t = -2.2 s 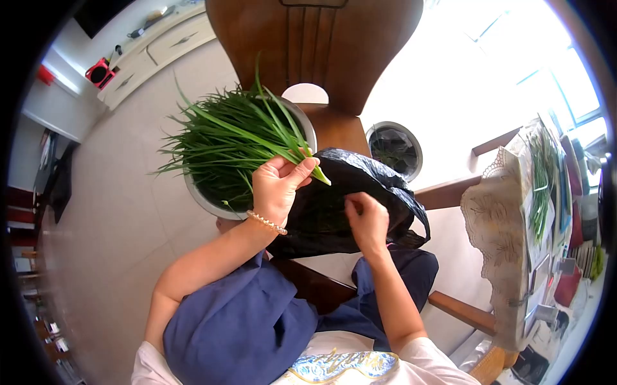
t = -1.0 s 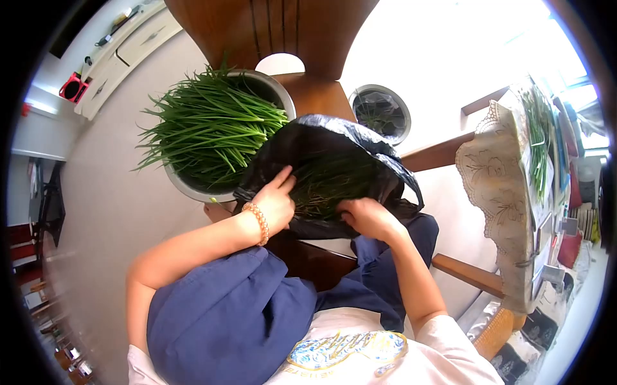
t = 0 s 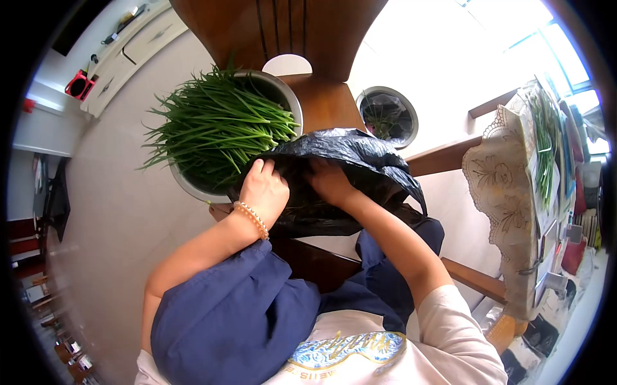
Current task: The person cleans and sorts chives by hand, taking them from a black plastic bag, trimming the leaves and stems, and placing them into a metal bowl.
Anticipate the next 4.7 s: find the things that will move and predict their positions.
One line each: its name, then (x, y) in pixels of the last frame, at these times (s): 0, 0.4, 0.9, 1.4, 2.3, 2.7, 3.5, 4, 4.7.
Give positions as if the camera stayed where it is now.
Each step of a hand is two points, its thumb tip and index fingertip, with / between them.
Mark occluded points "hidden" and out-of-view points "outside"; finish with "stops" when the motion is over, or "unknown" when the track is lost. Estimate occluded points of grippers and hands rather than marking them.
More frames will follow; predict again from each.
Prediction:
thin chive sprig: hidden hidden (320, 184) (325, 198) (329, 203) (327, 200) (302, 187) (236, 138) hidden
left hand: (276, 189)/(274, 186) (298, 197)/(296, 181) (322, 197)/(322, 200) (327, 210)/(316, 195) (322, 215)/(318, 218) (317, 213)/(314, 215) (246, 186)/(246, 192) (235, 133)/(238, 135) (247, 136)/(254, 140)
right hand: (313, 183)/(305, 174) (334, 186)/(331, 179) (362, 176)/(363, 157) (363, 183)/(367, 173) (348, 198)/(353, 187) (343, 201)/(344, 196) (364, 194)/(365, 194) (346, 230)/(352, 229) (348, 235)/(354, 231)

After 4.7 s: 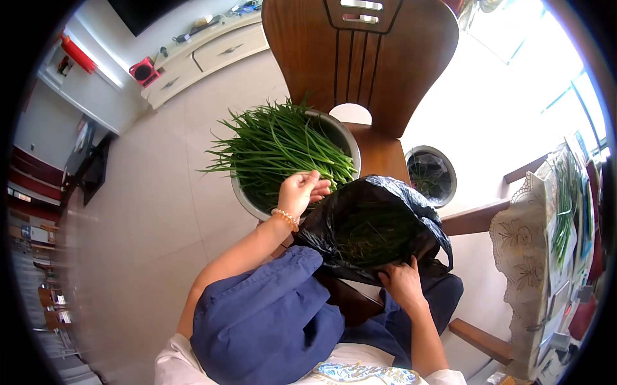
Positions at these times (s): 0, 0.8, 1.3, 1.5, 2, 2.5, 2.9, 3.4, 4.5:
black plastic bag: (374, 229) (372, 228) (373, 227) (374, 227) (373, 230) (376, 238) (371, 235) (369, 232) (356, 231)
left hand: (316, 170)/(319, 176) (342, 239)/(331, 213) (351, 232)/(347, 205) (367, 274)/(378, 241) (362, 282)/(358, 273) (367, 284)/(371, 285) (368, 286)/(374, 284) (355, 278)/(358, 276) (361, 247)/(359, 238)
right hand: (381, 275)/(386, 273) (393, 268)/(397, 267) (410, 227)/(412, 224) (410, 223)/(414, 220) (405, 242)/(404, 227) (414, 255)/(418, 244) (401, 238)/(403, 234) (408, 233)/(415, 228) (364, 226)/(367, 220)

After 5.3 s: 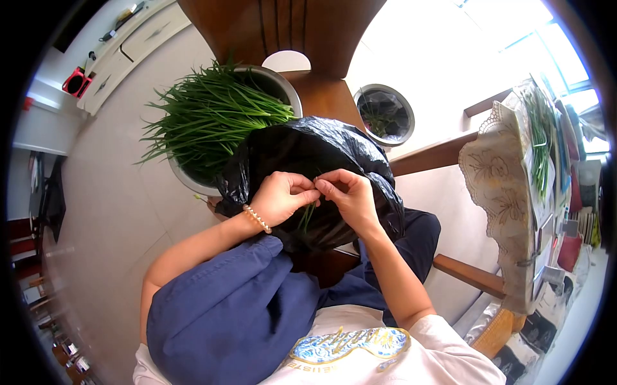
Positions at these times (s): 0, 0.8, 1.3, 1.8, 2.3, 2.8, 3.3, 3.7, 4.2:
thin chive sprig: (308, 210) (295, 217) (295, 212) (297, 205) (299, 200) (235, 134) (168, 64) hidden hidden
left hand: (318, 193)/(316, 196) (307, 197)/(304, 192) (304, 195)/(300, 195) (306, 192)/(301, 195) (305, 194)/(301, 196) (311, 194)/(308, 196) (156, 46)/(157, 34) (251, 132)/(251, 126) (236, 120)/(234, 110)
right hand: (319, 184)/(317, 180) (339, 179)/(335, 172) (325, 186)/(324, 187) (320, 188)/(320, 190) (333, 179)/(330, 182) (322, 183)/(320, 184) (336, 213)/(331, 191) (350, 213)/(347, 208) (348, 192)/(347, 187)

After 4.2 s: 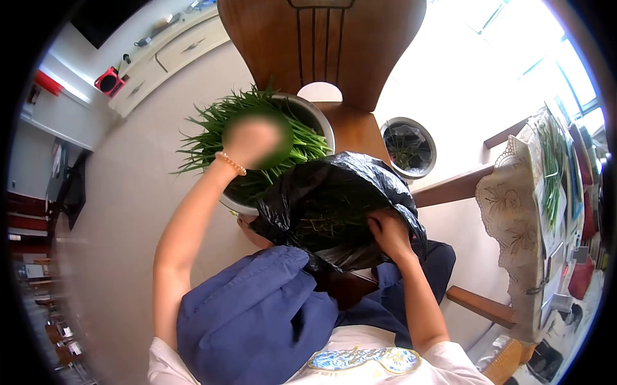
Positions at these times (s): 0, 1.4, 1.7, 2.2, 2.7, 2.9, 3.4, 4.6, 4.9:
black plastic bag: (339, 212) (364, 215) (371, 220) (376, 223) (369, 217) (376, 217) (384, 221) (355, 217) (355, 216)
left hand: (275, 146)/(273, 137) (347, 224)/(354, 204) (350, 227)/(358, 210) (357, 231)/(365, 217) (354, 240)/(363, 227) (355, 241)/(364, 228) (357, 243)/(367, 232) (347, 269)/(352, 265) (349, 245)/(349, 237)
right hand: (373, 221)/(372, 216) (454, 234)/(467, 221) (566, 272)/(570, 273) (458, 267)/(467, 260) (374, 222)/(379, 214) (527, 247)/(533, 248) (574, 282)/(577, 284) (385, 213)/(383, 209) (383, 219)/(384, 211)

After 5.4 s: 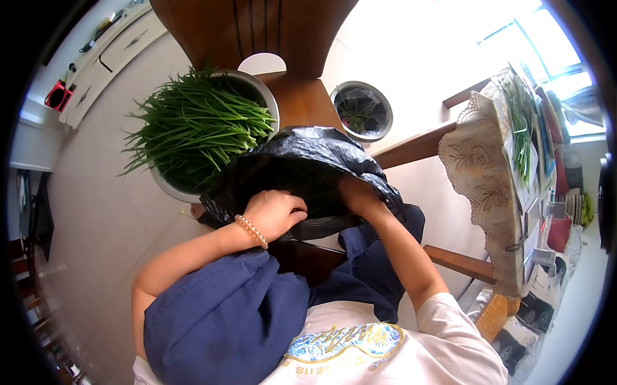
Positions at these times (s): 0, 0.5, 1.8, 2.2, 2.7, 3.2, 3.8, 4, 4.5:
leafy chive plant: hidden (310, 188) (308, 186) (305, 192) (306, 197) (329, 195) (255, 111) (263, 95) (276, 98)
left hand: (302, 215)/(301, 211) (308, 196)/(308, 172) (300, 195)/(295, 193) (306, 190)/(305, 204) (310, 197)/(311, 211) (341, 206)/(345, 184) (322, 169)/(335, 149) (307, 163)/(314, 149) (314, 181)/(315, 164)
right hand: (342, 194)/(338, 185) (322, 185)/(319, 178) (331, 182)/(330, 179) (331, 168)/(328, 178) (339, 185)/(337, 177) (392, 191)/(382, 188) (353, 198)/(343, 185) (318, 191)/(321, 181) (316, 189)/(324, 188)

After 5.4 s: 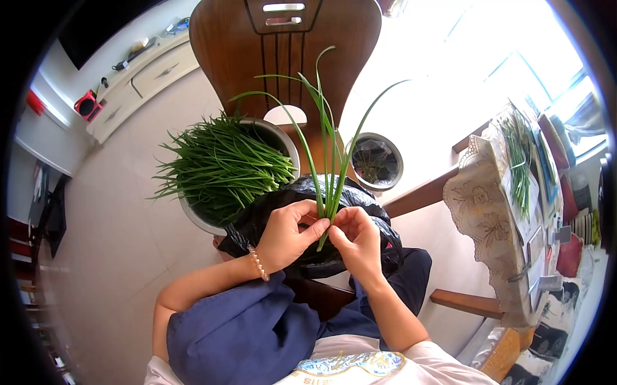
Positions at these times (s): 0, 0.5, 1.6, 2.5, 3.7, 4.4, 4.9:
leafy chive plant: (328, 159) (332, 168) (244, 151) hidden hidden hidden hidden
chive flower stalk: (353, 144) (351, 161) (436, 196) (321, 160) (276, 185) (285, 180) (279, 171)
left hand: (327, 223)/(328, 216) (331, 226)/(331, 219) (268, 170)/(270, 163) (319, 214)/(321, 211) (272, 181)/(283, 187) (286, 185)/(296, 189) (284, 186)/(295, 189)
right hand: (330, 225)/(336, 218) (334, 216)/(338, 214) (394, 210)/(398, 202) (320, 244)/(315, 235) (318, 249)/(318, 242) (308, 239)/(314, 238) (320, 259)/(321, 249)

